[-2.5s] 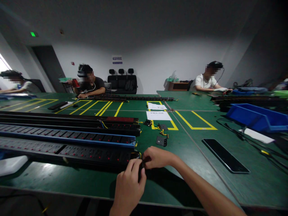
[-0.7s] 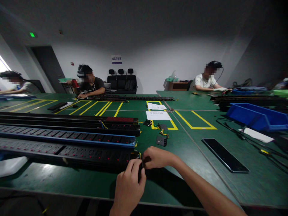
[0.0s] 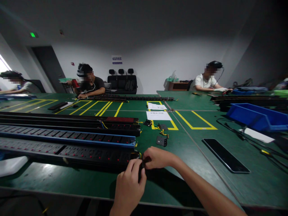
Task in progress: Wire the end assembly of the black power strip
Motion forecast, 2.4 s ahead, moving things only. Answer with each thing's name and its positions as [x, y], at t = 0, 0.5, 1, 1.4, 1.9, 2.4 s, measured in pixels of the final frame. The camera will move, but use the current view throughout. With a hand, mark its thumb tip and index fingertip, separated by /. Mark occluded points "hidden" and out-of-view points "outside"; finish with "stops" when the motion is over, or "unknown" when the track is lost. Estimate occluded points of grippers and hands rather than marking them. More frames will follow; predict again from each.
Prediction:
right hand: [146, 167]/[147, 167] [146, 167]/[147, 167] [146, 167]/[147, 168] [146, 167]/[147, 167] [146, 166]/[147, 170] [150, 140]/[156, 146]

